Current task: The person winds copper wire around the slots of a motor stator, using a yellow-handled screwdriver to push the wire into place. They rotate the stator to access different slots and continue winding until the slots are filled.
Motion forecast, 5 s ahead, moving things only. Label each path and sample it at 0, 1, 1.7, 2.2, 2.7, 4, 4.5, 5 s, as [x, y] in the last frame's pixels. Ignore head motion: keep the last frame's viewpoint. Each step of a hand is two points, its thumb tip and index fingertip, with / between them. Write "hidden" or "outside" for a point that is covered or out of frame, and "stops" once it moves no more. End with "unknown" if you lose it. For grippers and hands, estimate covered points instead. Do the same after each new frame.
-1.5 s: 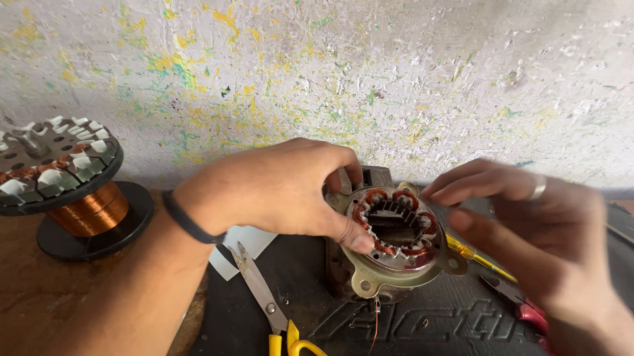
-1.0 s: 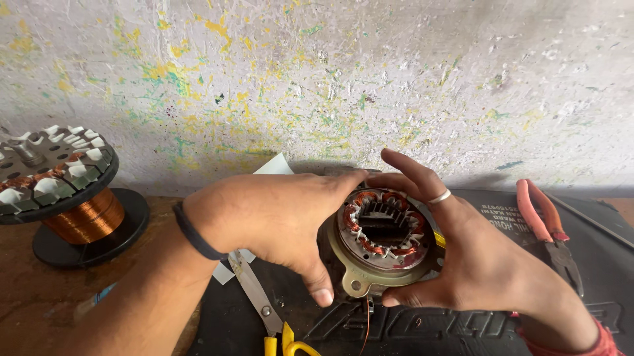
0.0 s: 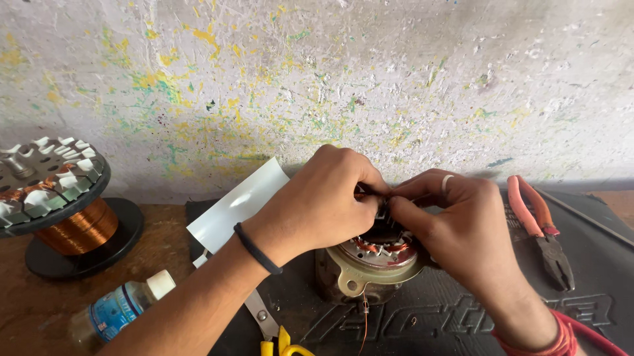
motor stator with copper windings and brass-colored flange: [378, 235] [381, 237] [385, 237] [388, 223] [425, 186] [419, 209] [406, 204] [397, 174]
left hand: [375, 198]/[386, 192] [379, 193]/[377, 191] [352, 119]/[357, 115] [319, 218]/[345, 179] [380, 213]/[383, 189] [367, 224]/[375, 175] [344, 191]/[365, 193] [344, 195]/[351, 171]
right hand: [399, 206]/[395, 198] [398, 199]/[396, 197] [427, 295]/[411, 149] [410, 278]/[381, 171] [487, 184]/[403, 163] [470, 205]/[393, 189] [475, 186]/[397, 177] [426, 185]/[431, 140]

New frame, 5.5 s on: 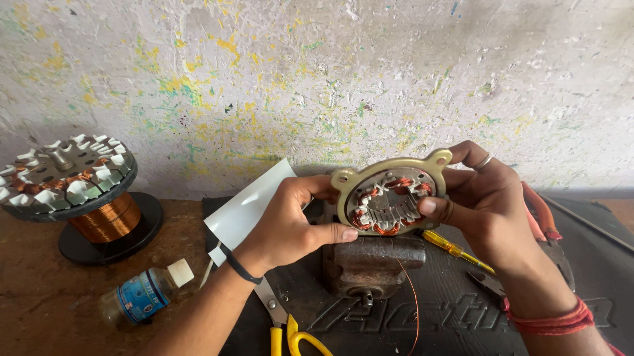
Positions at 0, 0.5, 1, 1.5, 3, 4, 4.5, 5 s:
motor stator with copper windings and brass-colored flange: [392, 200] [388, 203] [391, 205] [386, 203] [383, 207] [384, 207] [385, 211] [387, 202]
left hand: [353, 237]/[356, 201] [350, 228]/[364, 197] [398, 190]/[417, 166] [404, 185]/[423, 172] [412, 194]/[432, 180] [413, 173]/[432, 176] [432, 190]/[432, 203] [420, 169]/[436, 178]
right hand: [425, 202]/[432, 168] [420, 213]/[413, 179] [418, 216]/[415, 185] [424, 216]/[416, 188] [352, 302]/[380, 313] [350, 300]/[378, 305] [354, 296]/[373, 304] [351, 298]/[377, 311]

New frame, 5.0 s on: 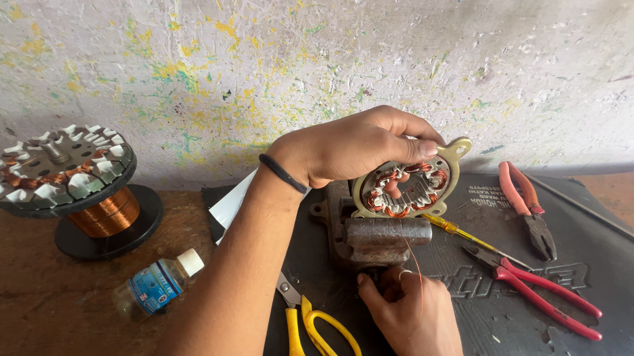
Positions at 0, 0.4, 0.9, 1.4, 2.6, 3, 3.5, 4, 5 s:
left hand: [434, 151]/[445, 159] [424, 164]/[432, 160] [451, 176]/[420, 191] [436, 164]/[436, 165] [433, 172]/[430, 162] [432, 172]/[429, 163] [429, 172]/[429, 162] stops
right hand: [360, 277]/[385, 287] [363, 278]/[387, 284] [361, 278]/[384, 284] [362, 278]/[384, 283] [364, 277]/[384, 286] [363, 279]/[382, 282] [368, 280]/[384, 290] [366, 276]/[382, 283] [457, 240]/[466, 236]

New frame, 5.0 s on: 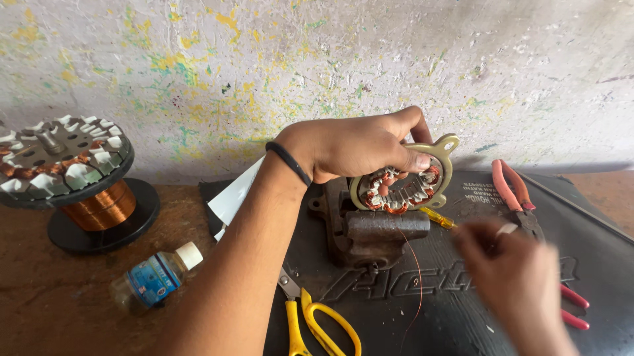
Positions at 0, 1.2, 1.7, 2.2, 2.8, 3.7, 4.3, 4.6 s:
yellow-handled screwdriver: [443, 222] [464, 217] [450, 217] [434, 262] [509, 299] [302, 336] [274, 325] [276, 304]
left hand: [427, 164]/[426, 155] [431, 162]/[428, 153] [430, 162]/[427, 155] [431, 163]/[429, 155] [428, 162]/[426, 155] [425, 157]/[428, 153] [413, 146]/[425, 150] [415, 147]/[427, 152]
right hand: [453, 234]/[462, 230] [466, 219]/[533, 169] [437, 215]/[508, 177] [437, 278]/[437, 260] [535, 310]/[522, 299] [325, 355]/[305, 309] [303, 344]/[281, 310] [310, 328]/[282, 288]

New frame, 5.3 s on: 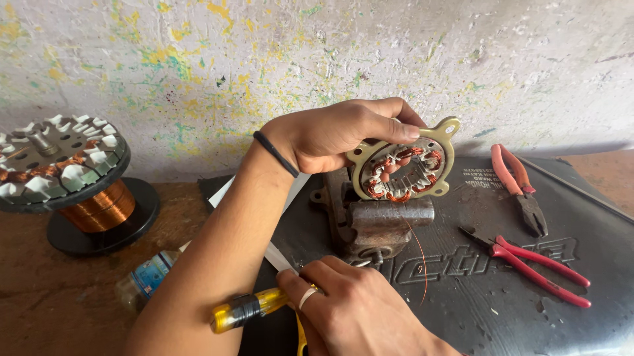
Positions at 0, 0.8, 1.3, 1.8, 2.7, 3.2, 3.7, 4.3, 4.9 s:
yellow-handled screwdriver: [279, 297] [287, 299] [309, 293] [286, 294] [284, 272] [305, 239] [329, 234] [425, 211] [474, 221]
left hand: [417, 134]/[429, 137] [413, 132]/[423, 135] [413, 134]/[426, 135] [414, 134]/[429, 135] [407, 143]/[423, 140] [406, 138]/[425, 139] [423, 139]/[428, 138] [418, 143]/[447, 128] [420, 143]/[454, 129]
right hand: [310, 315]/[289, 281] [310, 308]/[293, 300] [317, 300]/[293, 303] [311, 303]/[294, 299] [312, 276]/[303, 269] [315, 256]/[318, 245] [329, 249]/[331, 229] [400, 219]/[415, 211] [451, 226]/[453, 214]

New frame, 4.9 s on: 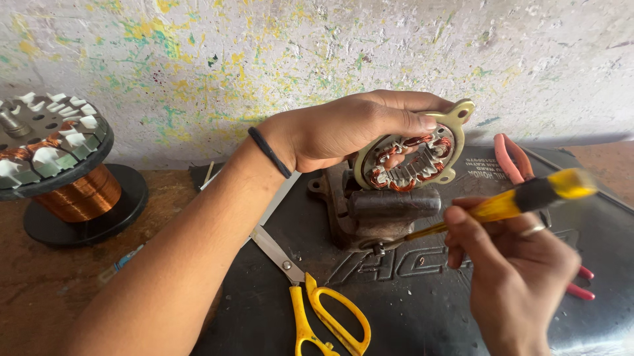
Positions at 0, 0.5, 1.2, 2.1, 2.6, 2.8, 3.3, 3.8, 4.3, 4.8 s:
motor stator with copper windings and brass-colored flange: [408, 153] [408, 155] [406, 153] [407, 157] [432, 155] stops
yellow-handled screwdriver: [485, 212] [528, 207] [470, 218] [485, 243] [586, 263] [600, 265] [271, 210] [283, 246] [290, 250] [287, 237]
left hand: [433, 127]/[467, 112] [431, 130]/[464, 112] [431, 129]/[464, 112] [433, 126]/[464, 118] [435, 67]/[434, 31] [517, 180]/[551, 115] [256, 194]/[265, 192] [271, 237]/[277, 233] [289, 242]/[274, 231] [261, 245]/[211, 227]
right hand: [460, 217]/[463, 205] [522, 201]/[515, 200] [449, 222]/[543, 182] [495, 251]/[491, 231] [584, 255]/[598, 236] [595, 211]/[617, 179] [575, 116]/[566, 149] [437, 168]/[437, 163] [418, 196]/[404, 178] [415, 199]/[403, 186]

